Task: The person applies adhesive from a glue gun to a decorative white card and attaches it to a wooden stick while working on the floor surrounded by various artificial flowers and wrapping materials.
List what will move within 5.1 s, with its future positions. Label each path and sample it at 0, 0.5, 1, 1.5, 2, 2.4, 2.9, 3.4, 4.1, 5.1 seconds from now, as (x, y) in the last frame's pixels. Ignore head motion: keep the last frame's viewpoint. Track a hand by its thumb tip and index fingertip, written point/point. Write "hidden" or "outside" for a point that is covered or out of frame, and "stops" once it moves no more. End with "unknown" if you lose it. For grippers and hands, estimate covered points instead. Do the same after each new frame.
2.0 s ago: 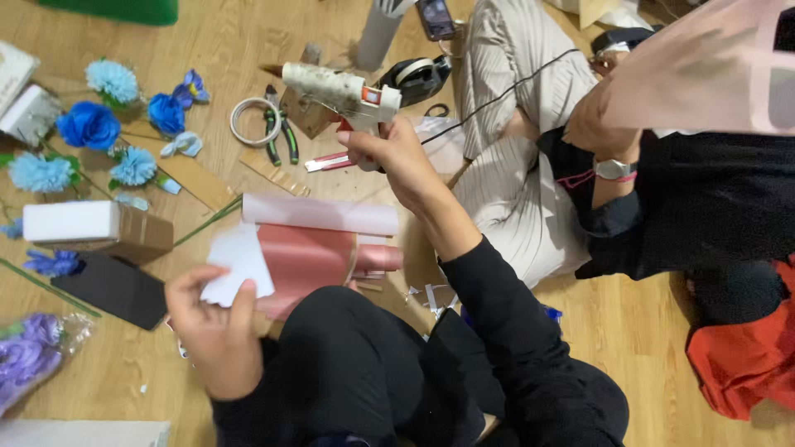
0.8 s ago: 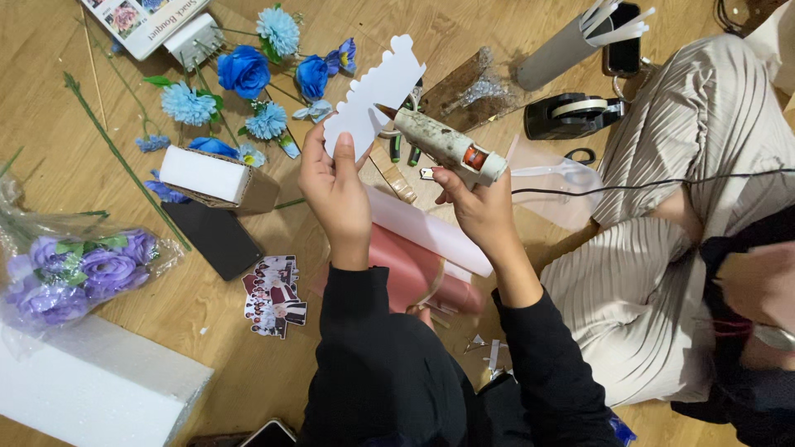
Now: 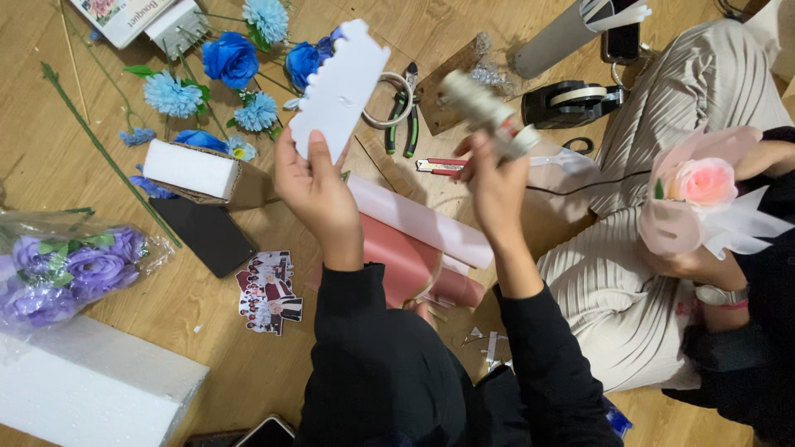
white hot glue gun: (487, 114) (493, 74) (475, 84) stops
white scalloped card: (339, 92) (326, 98) (329, 103) (318, 103) (321, 103) (323, 102) (329, 106) (340, 103) (332, 109) (348, 118)
translucent glue stick: hidden hidden hidden outside (551, 52) (535, 58) (495, 57) (558, 26) (549, 24) (549, 24)
left hand: (311, 135)/(301, 116) (304, 144)/(289, 125) (301, 153)/(283, 137) (294, 151)/(267, 140) (294, 152)/(283, 135) (295, 150)/(287, 129) (302, 151)/(300, 132) (309, 148)/(309, 128) (304, 150)/(302, 131) (311, 155)/(293, 133)
right hand: (475, 126)/(456, 145) (476, 74)/(488, 104) (558, 65)/(552, 75) (642, 1)/outside (564, 52)/(556, 51) (548, 63)/(542, 57) (500, 54)/(497, 53) (516, 36)/(524, 57) (565, 39)/(582, 11) (439, 208)/(448, 199)

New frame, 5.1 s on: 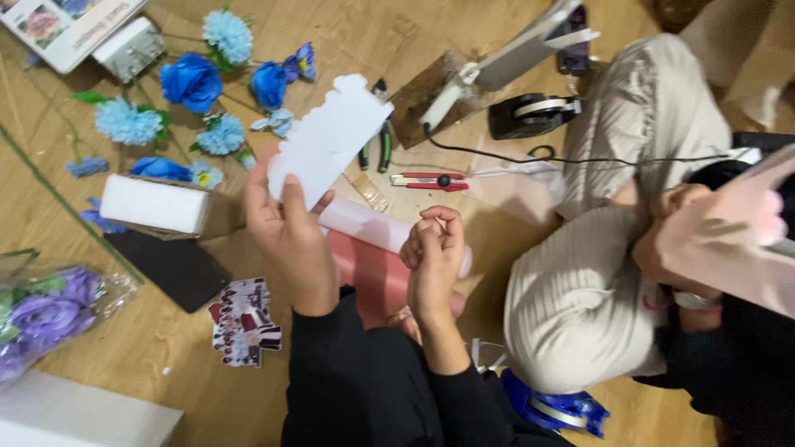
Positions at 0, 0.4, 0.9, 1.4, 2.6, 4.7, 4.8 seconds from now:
white scalloped card: (328, 142) (363, 147) (370, 149) (364, 167) (354, 171) (229, 183) (229, 181)
left hand: (292, 181)/(270, 158) (342, 192)/(334, 160) (347, 177)/(323, 169) (328, 182)/(316, 168) (319, 186)/(307, 170) (191, 223)/(171, 205) (190, 221)/(167, 204)
right hand: (422, 223)/(429, 214) (525, 101)/(529, 81) (484, 13)/(492, 24) (516, 164)/(536, 146) (471, 181)/(466, 174) outside (346, 4)/outside

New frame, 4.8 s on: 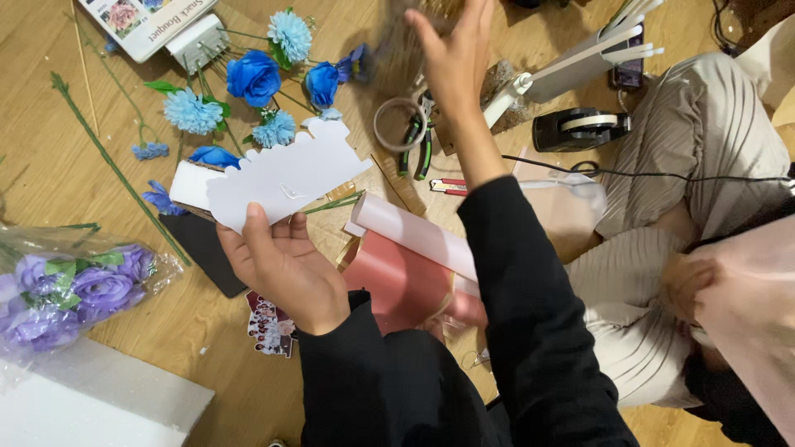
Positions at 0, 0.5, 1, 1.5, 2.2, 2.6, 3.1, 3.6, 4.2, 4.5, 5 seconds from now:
white scalloped card: (289, 175) (287, 177) (270, 174) (318, 161) (486, 228) (496, 230) (506, 238) (518, 244) (510, 246) (518, 258) (507, 240)
clear jar of wooden skewers: (407, 47) (390, 77) (382, 88) stops
wooden skewer: hidden hidden (442, 40) (440, 377) (487, 288) (505, 289) (510, 307) (519, 307) (515, 310) (516, 309) (510, 306)
left hand: (252, 211)/(231, 193) (259, 203)/(238, 196) (239, 215)/(218, 192) (306, 206)/(268, 169) (439, 270)/(437, 222) (451, 269)/(449, 226) (474, 273)/(469, 224) (490, 273)/(490, 235) (482, 280)/(486, 248) (491, 294)/(489, 331) (482, 269)/(478, 228)
right hand: (408, 10)/outside (396, 85)/(412, 80) (472, 13)/(463, 26) (422, 412)/(418, 389) (503, 347)/(499, 315) (520, 332)/(515, 303) (513, 338)/(510, 325) (525, 318)/(521, 310) (523, 324)/(520, 309) (524, 330)/(526, 311) (513, 319)/(514, 304)

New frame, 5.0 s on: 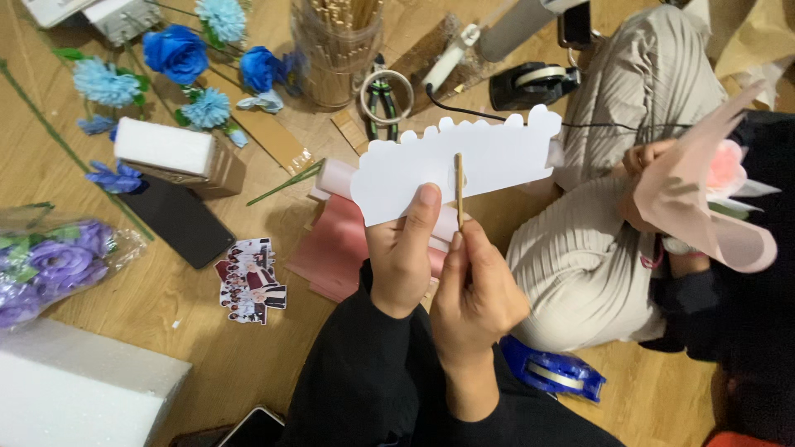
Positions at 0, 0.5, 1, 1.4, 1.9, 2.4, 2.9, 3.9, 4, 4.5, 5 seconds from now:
white scalloped card: (455, 161) (527, 216) (689, 378) (658, 368) (641, 352) (639, 346) (643, 353) (658, 413) (656, 411) stops
wooden skewer: (460, 221) (521, 287) (629, 443) (593, 425) (588, 405) (597, 409) (609, 412) outside outside outside outside
left hand: (433, 191)/(427, 154) (507, 222)/(505, 211) (658, 360)/(672, 357) (645, 369)/(640, 381) (626, 354)/(627, 360) (618, 357)/(626, 354) (620, 363)/(639, 375) (654, 418)/(657, 426) (649, 421)/(652, 426) (654, 418)/(655, 428) (626, 396)/(636, 421)
right hand: (463, 232)/(463, 217) (542, 369)/(543, 339) (585, 376)/(579, 373) (575, 373)/(575, 373) (606, 387)/(602, 391) (638, 390)/(640, 390) (600, 420)/(661, 417) outside outside outside/(751, 428) (670, 440)/(743, 421)

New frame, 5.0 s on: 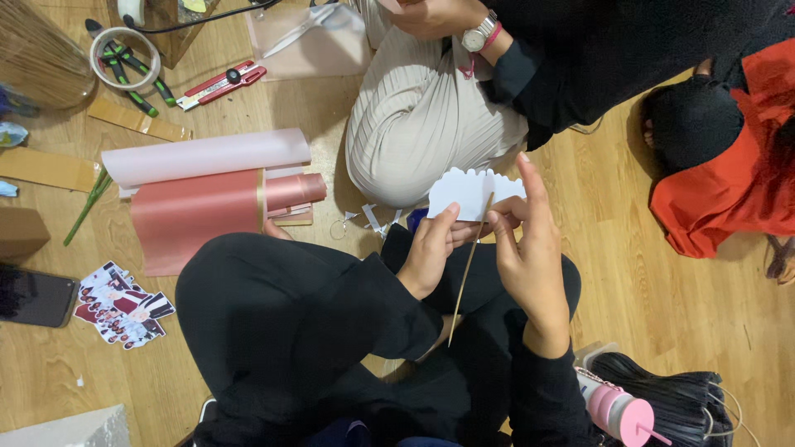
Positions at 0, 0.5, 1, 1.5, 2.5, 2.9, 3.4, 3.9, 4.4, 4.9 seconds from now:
white scalloped card: (477, 195) (481, 197) (483, 200) (473, 194) (426, 160) (423, 156) (440, 171) (447, 175) stops
wooden skewer: (466, 269) (452, 271) (455, 260) (448, 255) (414, 222) (409, 224) (413, 238) (418, 241) (445, 206) (444, 206)
left hand: (459, 200)/(488, 216) (483, 207)/(489, 239) (471, 206)/(484, 216) (464, 196)/(473, 193) (419, 168)/(429, 176) (406, 160)/(426, 176) (429, 177)/(442, 189) (439, 179)/(450, 188) (443, 186)/(452, 185) (445, 190)/(455, 185)
right hand: (494, 213)/(522, 157) (492, 216)/(514, 163) (485, 214)/(573, 155) (628, 216)/(629, 197) (488, 213)/(490, 213) (509, 207)/(507, 212) (508, 210)/(505, 211) (546, 189)/(542, 177) (477, 186)/(504, 114) (469, 185)/(490, 113)

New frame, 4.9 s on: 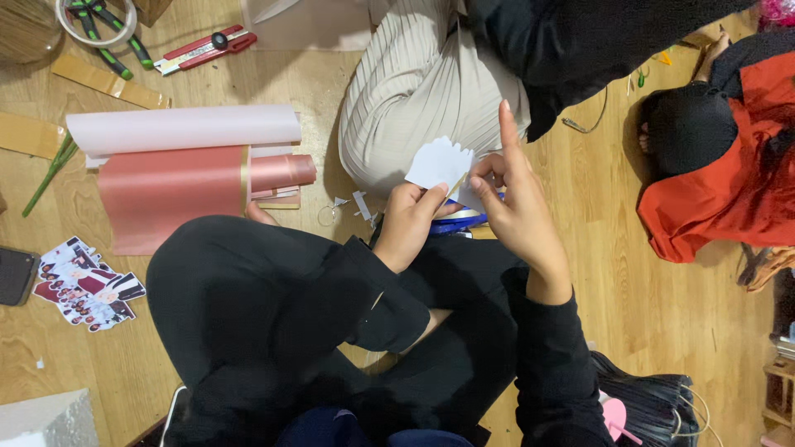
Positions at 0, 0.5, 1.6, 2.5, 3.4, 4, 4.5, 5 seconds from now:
white scalloped card: (450, 171) (444, 170) (451, 185) (377, 163) outside outside outside outside
wooden skewer: (445, 201) hidden (433, 222) hidden (128, 305) outside outside outside
left hand: (448, 184)/(458, 179) (449, 183)/(460, 179) (451, 175)/(449, 194) (415, 140)/(405, 126) (234, 80)/(244, 69) (245, 71)/(254, 60) (244, 91)/(252, 97) (109, 279)/(72, 291)
right hand: (474, 182)/(505, 106) (463, 182)/(499, 107) (458, 193)/(468, 185) (459, 208)/(430, 217) (231, 316)/(224, 312) outside/(77, 444) outside/(86, 422) outside

